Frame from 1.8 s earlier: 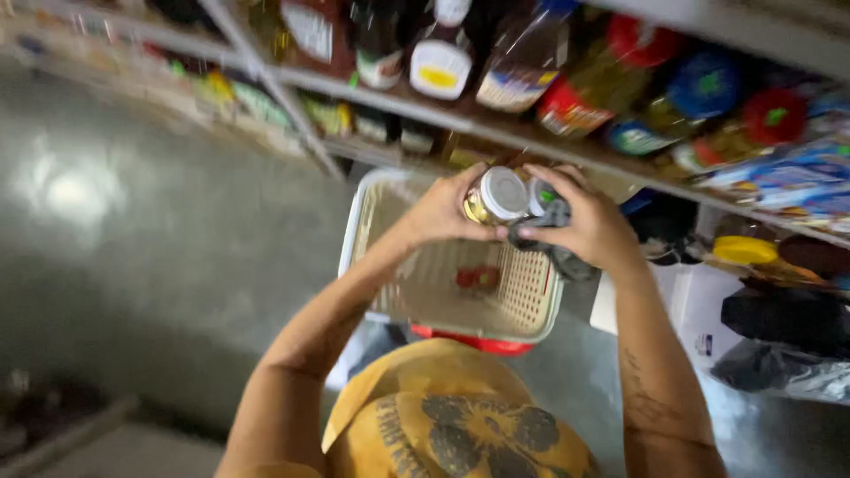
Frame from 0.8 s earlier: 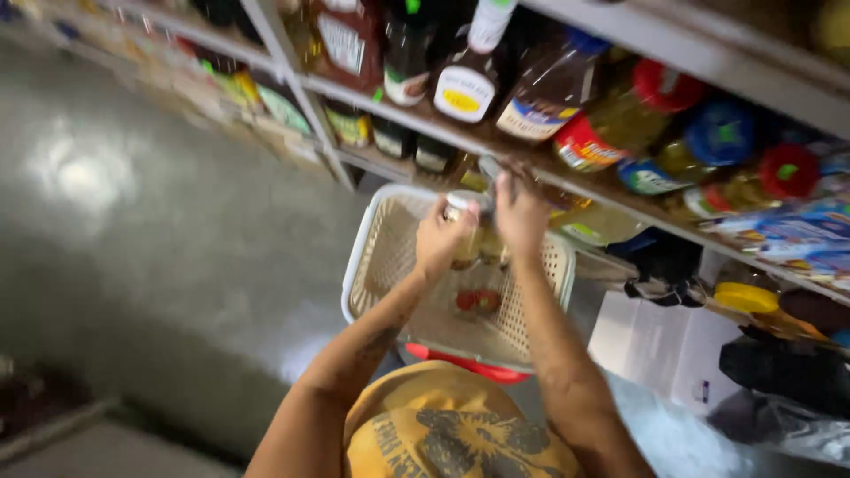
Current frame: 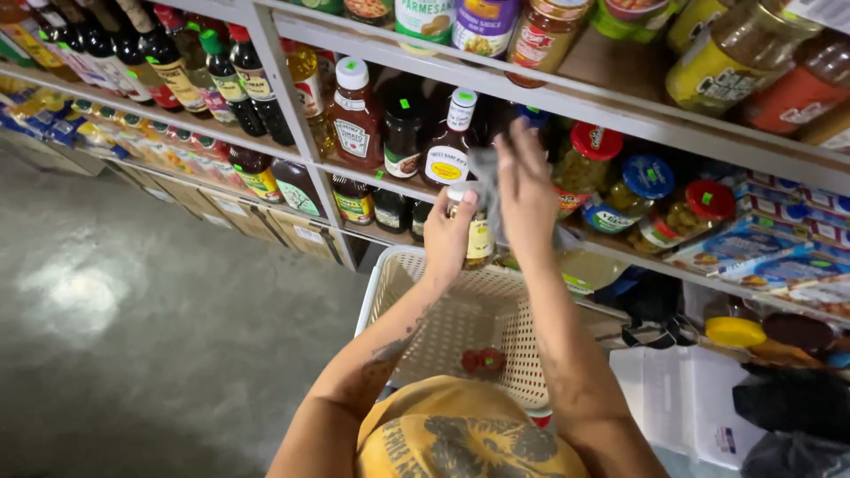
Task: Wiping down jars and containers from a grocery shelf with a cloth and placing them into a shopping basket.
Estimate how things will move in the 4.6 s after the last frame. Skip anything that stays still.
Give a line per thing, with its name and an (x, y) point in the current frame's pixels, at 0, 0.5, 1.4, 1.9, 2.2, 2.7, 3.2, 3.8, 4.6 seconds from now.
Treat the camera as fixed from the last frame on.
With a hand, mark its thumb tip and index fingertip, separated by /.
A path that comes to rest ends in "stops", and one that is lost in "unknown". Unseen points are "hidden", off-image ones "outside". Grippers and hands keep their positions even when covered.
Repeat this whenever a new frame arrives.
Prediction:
gray cloth: (486, 186) (520, 274) (471, 237) (499, 257) (514, 274) (593, 253) (511, 220) (536, 202) (579, 213)
pair of white-lidded jars with yellow labels: (475, 228) (497, 215) (479, 189) (485, 228) (492, 252) (537, 239) (549, 210) (529, 195) (539, 180)
left hand: (480, 192)/(468, 185) (455, 177)/(466, 179) (450, 169)/(506, 167) (477, 190)/(503, 203) (519, 233)/(492, 180) (533, 246)/(527, 209) (536, 246)/(525, 200) (492, 200)/(500, 186) (502, 193)/(510, 187)
right hand: (502, 158)/(497, 133) (524, 214)/(545, 197) (460, 248)/(487, 201) (516, 223)/(507, 177) (496, 216)/(487, 196) (578, 247)/(607, 205) (510, 242)/(500, 224) (492, 228)/(507, 187) (487, 247)/(487, 203)

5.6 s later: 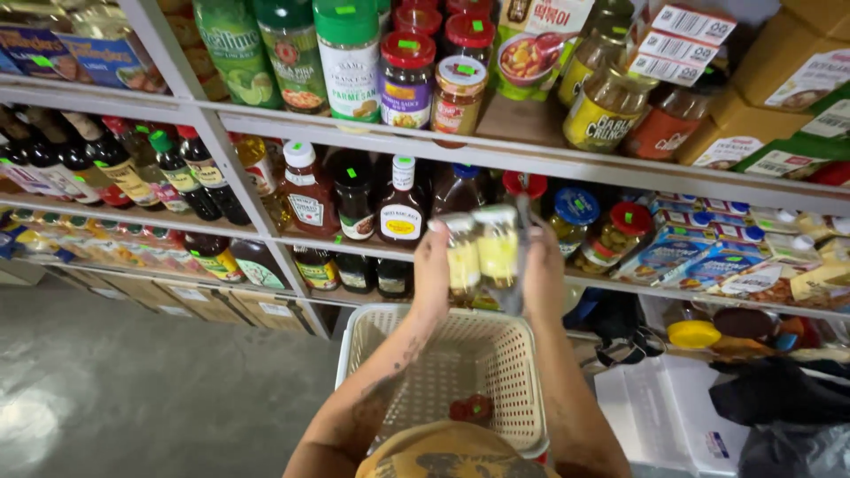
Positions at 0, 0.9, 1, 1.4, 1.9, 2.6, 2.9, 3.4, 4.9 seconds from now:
gray cloth: (519, 259) (635, 108) (617, 114) (571, 112) (542, 130) (541, 118) (534, 111) (538, 107) hidden
pair of white-lidded jars with yellow labels: (481, 250) (570, 98) (565, 86) (534, 89) (540, 77) (535, 66) (533, 53) (535, 50) hidden
pair of red-lidded jars with white labels: (471, 409) hidden hidden hidden hidden hidden hidden hidden (452, 404)
left hand: (450, 220)/(453, 224) (542, 127)/(520, 46) (537, 110)/(520, 41) (519, 110)/(497, 50) (534, 76)/(518, 43) (512, 105)/(514, 72) (511, 95)/(513, 61) (514, 109)/(504, 63) (430, 390)/(431, 379)
right hand: (528, 229)/(529, 217) (546, 126)/(646, 84) (543, 110)/(637, 69) (534, 122)/(590, 87) (528, 124)/(552, 121) (537, 124)/(557, 96) (544, 115)/(550, 87) (552, 116)/(559, 73) (462, 414)/(453, 394)

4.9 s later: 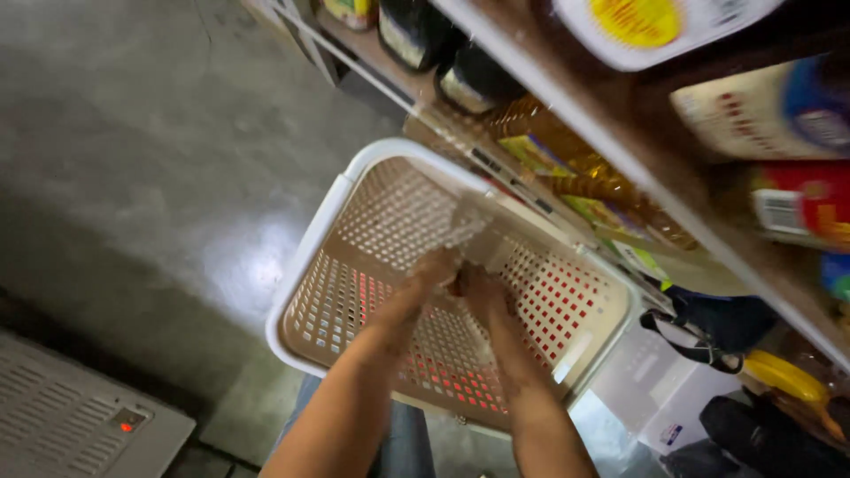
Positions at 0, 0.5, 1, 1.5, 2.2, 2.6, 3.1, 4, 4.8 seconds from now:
gray cloth: hidden (590, 293) hidden outside outside outside outside hidden hidden
pair of red-lidded jars with white labels: (458, 281) (565, 265) (790, 417) outside outside outside outside outside outside
left hand: (448, 280)/(454, 264) (570, 279)/(572, 199) outside/(836, 280) outside unknown
right hand: (462, 295)/(465, 270) (593, 312)/(608, 275) unknown

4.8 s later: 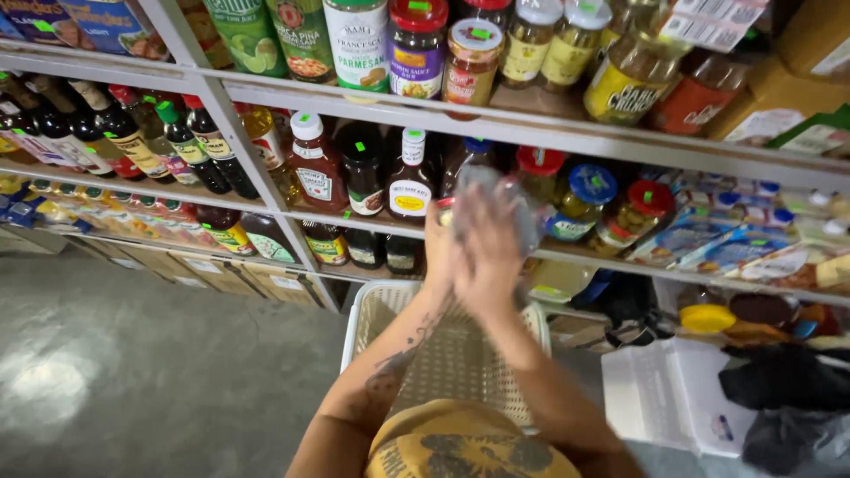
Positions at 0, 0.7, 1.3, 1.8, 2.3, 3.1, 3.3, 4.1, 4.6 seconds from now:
gray cloth: (498, 210) (519, 208) (492, 220) (491, 201) (549, 290) (572, 154) (564, 156) (563, 174) (637, 162)
pair of red-lidded jars with white labels: (465, 219) (479, 228) (465, 220) (469, 245) (529, 224) (555, 59) (547, 68) (548, 75) (548, 75)
left hand: (468, 218)/(451, 195) (453, 199)/(446, 203) (441, 191)/(429, 187) (475, 217)/(462, 195) (503, 226)/(506, 176) (541, 72)/(555, 12) (533, 72)/(551, 18) (552, 114)/(524, 64) (597, 84)/(596, 10)
right hand: (448, 243)/(455, 200) (504, 213)/(510, 188) (467, 243)/(476, 210) (482, 211)/(488, 202) (513, 259)/(550, 198) (540, 99)/(610, 53) (537, 105)/(607, 62) (559, 111)/(592, 92) (668, 92)/(699, 84)

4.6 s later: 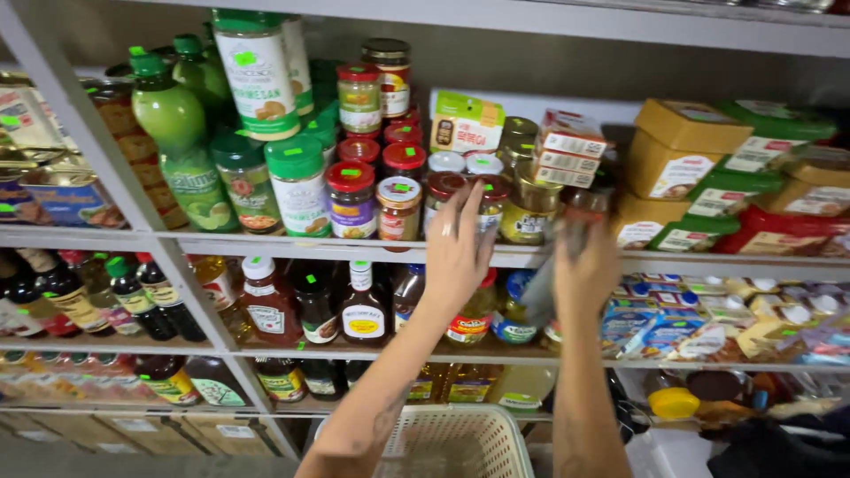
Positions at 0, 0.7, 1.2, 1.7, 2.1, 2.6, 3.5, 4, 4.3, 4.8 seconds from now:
gray cloth: (547, 281) (585, 271) (464, 355) (411, 385) (418, 377) (436, 401) (447, 401) (448, 393) (459, 407) (487, 401)
stack of white and orange gelatin boxes: (570, 150) (573, 203) (433, 358) (396, 374) (398, 369) (421, 368) (424, 369) (407, 349) (424, 360) (445, 346)
left hand: (499, 229)/(482, 184) (547, 211)/(517, 190) (451, 386)/(422, 344) (422, 394)/(396, 358) (404, 371)/(392, 354) (418, 363)/(404, 343) (415, 350)/(419, 350) (383, 346)/(398, 337) (415, 364)/(408, 341) (449, 376)/(413, 303)
right hand: (556, 228)/(575, 222) (567, 259)/(601, 222) (475, 376)/(480, 334) (416, 383)/(404, 342) (427, 368)/(421, 323) (416, 367)/(450, 335) (414, 395)/(450, 337) (454, 383)/(465, 347) (453, 358)/(466, 339) (462, 376)/(473, 326)

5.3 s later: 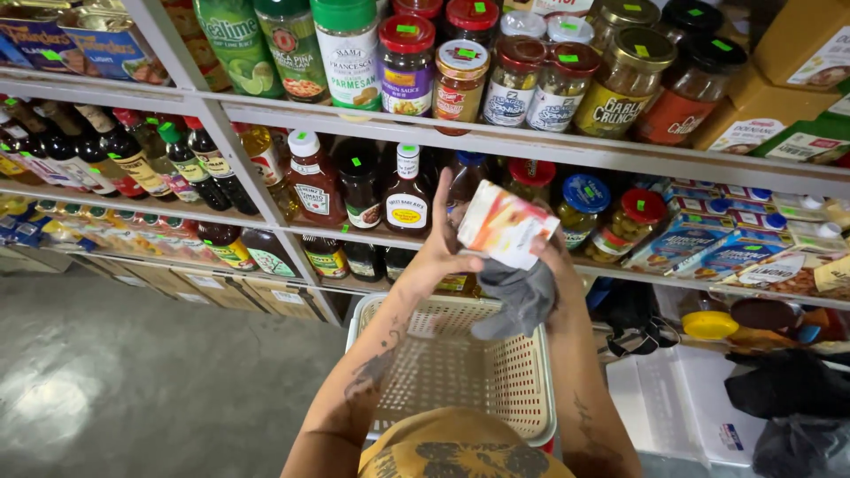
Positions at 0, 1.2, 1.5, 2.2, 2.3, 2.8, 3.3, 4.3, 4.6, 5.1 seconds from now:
gray cloth: (515, 295) (501, 248) (505, 231) (586, 88) (586, 87) (601, 107) (584, 120) (573, 116) (571, 123) (571, 123)
stack of white and orange gelatin boxes: (506, 226) (469, 171) (470, 156) outside outside (544, 4) (538, 14) stops
left hand: (491, 272)/(447, 175) (468, 153)/(438, 110) (468, 127)/(439, 103) outside outside outside (512, 62)/(494, 8) (506, 37)/outside (508, 48)/(496, 4) (507, 37)/(500, 10)
right hand: (519, 265)/(533, 213) (466, 236)/(498, 134) (469, 220)/(489, 123) (535, 44)/outside (530, 47)/outside (572, 55)/outside (562, 65)/(581, 54) (564, 43)/(575, 13) (558, 60)/(570, 28) (556, 59)/(566, 33)

